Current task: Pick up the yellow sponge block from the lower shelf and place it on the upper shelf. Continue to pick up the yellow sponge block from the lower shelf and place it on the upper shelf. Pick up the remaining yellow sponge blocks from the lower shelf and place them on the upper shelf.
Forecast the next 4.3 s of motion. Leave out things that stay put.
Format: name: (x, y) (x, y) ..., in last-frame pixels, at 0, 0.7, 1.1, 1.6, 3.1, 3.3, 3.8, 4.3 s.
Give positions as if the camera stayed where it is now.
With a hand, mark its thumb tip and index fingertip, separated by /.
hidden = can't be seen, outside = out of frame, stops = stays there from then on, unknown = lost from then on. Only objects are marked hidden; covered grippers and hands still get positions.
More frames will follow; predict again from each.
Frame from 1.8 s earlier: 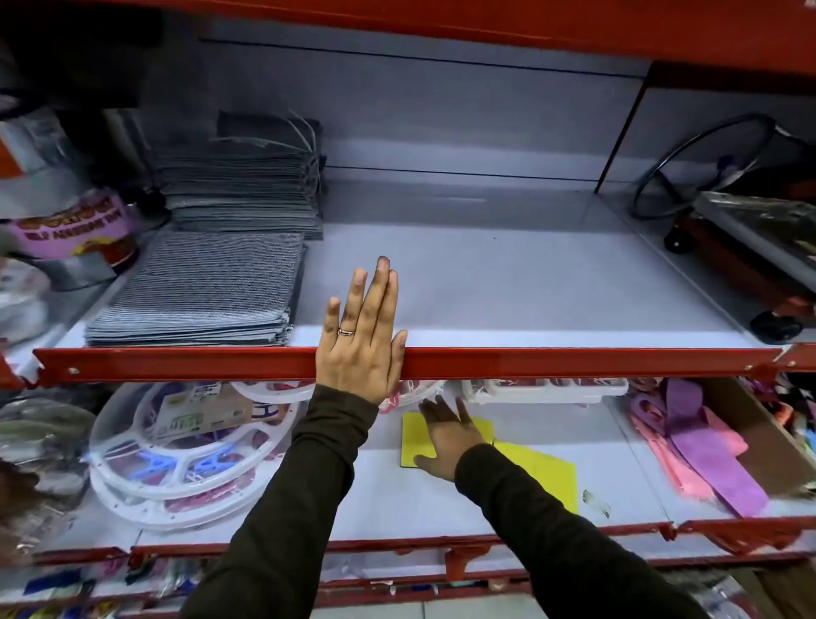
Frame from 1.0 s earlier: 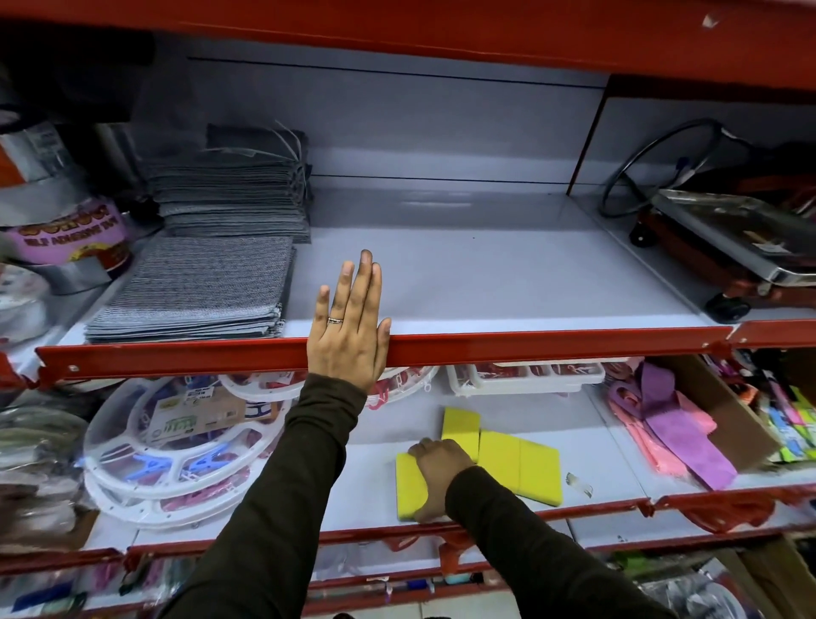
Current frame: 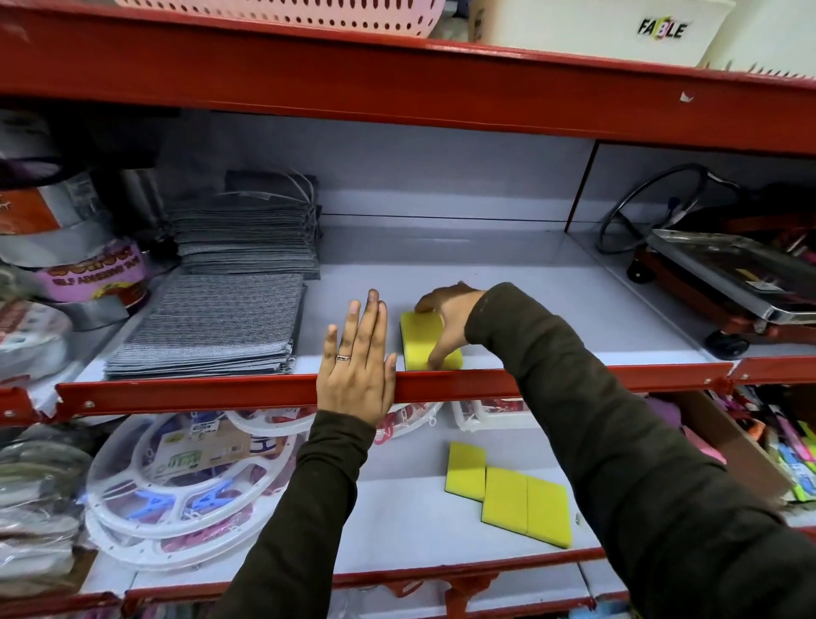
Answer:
yellow sponge block: (467, 470) (467, 470) (466, 467) (461, 486) (485, 342) stops
right hand: (426, 366)/(420, 308) (503, 445)/(494, 409) (467, 488)/(474, 436) (460, 514)/(468, 461) (492, 362)/(477, 310) (491, 359)/(480, 305) (523, 465)/(512, 427) (503, 521)/(505, 454)

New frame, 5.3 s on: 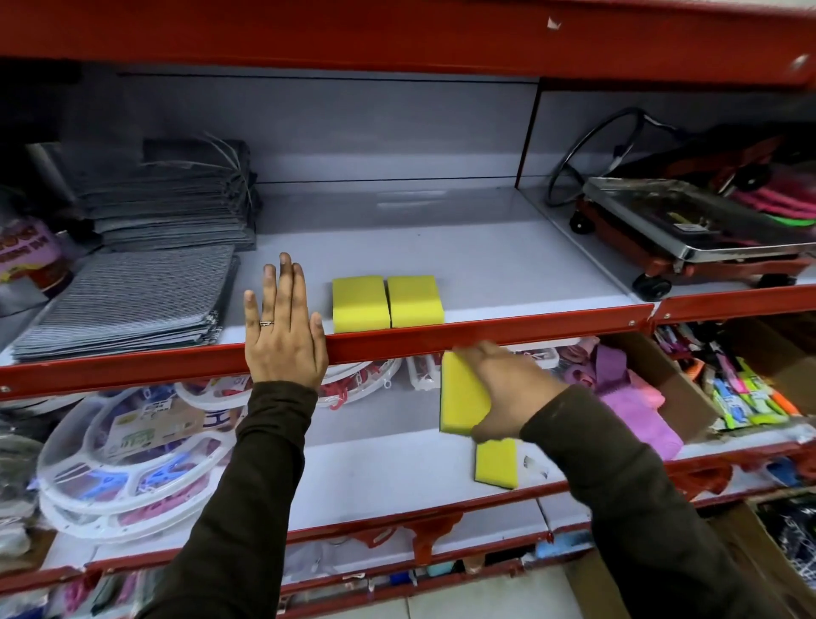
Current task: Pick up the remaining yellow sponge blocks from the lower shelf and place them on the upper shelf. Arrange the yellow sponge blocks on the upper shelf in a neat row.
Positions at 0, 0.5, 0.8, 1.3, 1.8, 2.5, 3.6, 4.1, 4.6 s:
yellow sponge block: (465, 393) (469, 288) (471, 295) stops
yellow sponge block: (496, 461) (496, 461) (496, 461) (496, 461) (494, 456) (510, 426) (530, 290) (535, 284) (535, 284)
left hand: (307, 308)/(282, 263) (304, 308)/(282, 262) (305, 308)/(283, 262) (305, 308)/(285, 264) (304, 308)/(284, 262) (306, 308)/(285, 264) (306, 309)/(285, 268) (373, 320)/(350, 281) (384, 349)/(360, 295)
right hand: (469, 432)/(455, 339) (481, 311)/(456, 253) (481, 312)/(458, 255) (517, 439)/(500, 398) (494, 488)/(491, 424) (517, 462)/(497, 384) (537, 311)/(503, 260) (447, 303)/(443, 272) (421, 339)/(403, 311)

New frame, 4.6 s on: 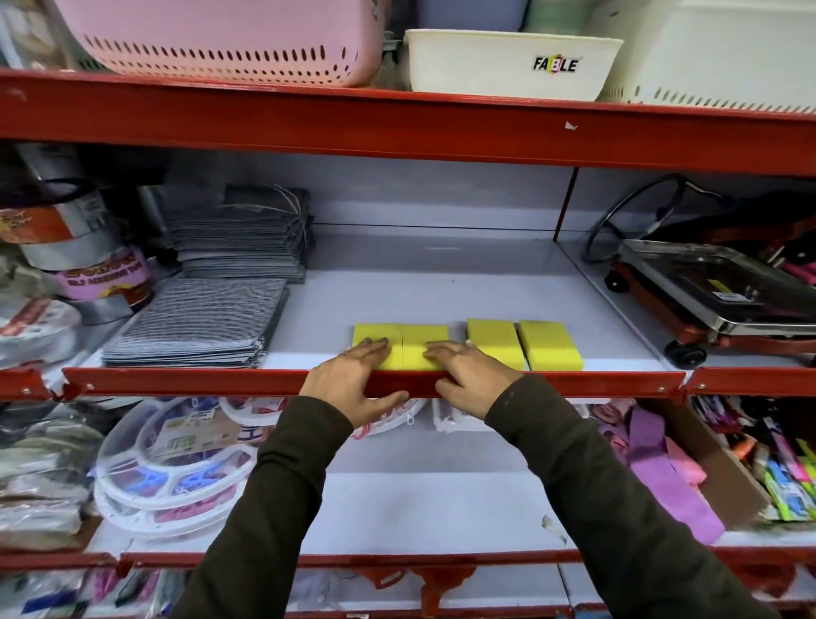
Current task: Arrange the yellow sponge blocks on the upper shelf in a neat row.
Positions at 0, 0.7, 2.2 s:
yellow sponge block: (495, 343) (495, 344) (476, 347)
left hand: (406, 388)/(389, 335) (447, 392)/(429, 326) (511, 411)/(485, 346)
right hand: (441, 383)/(427, 354) (479, 378)/(473, 334) (501, 404)/(506, 349)

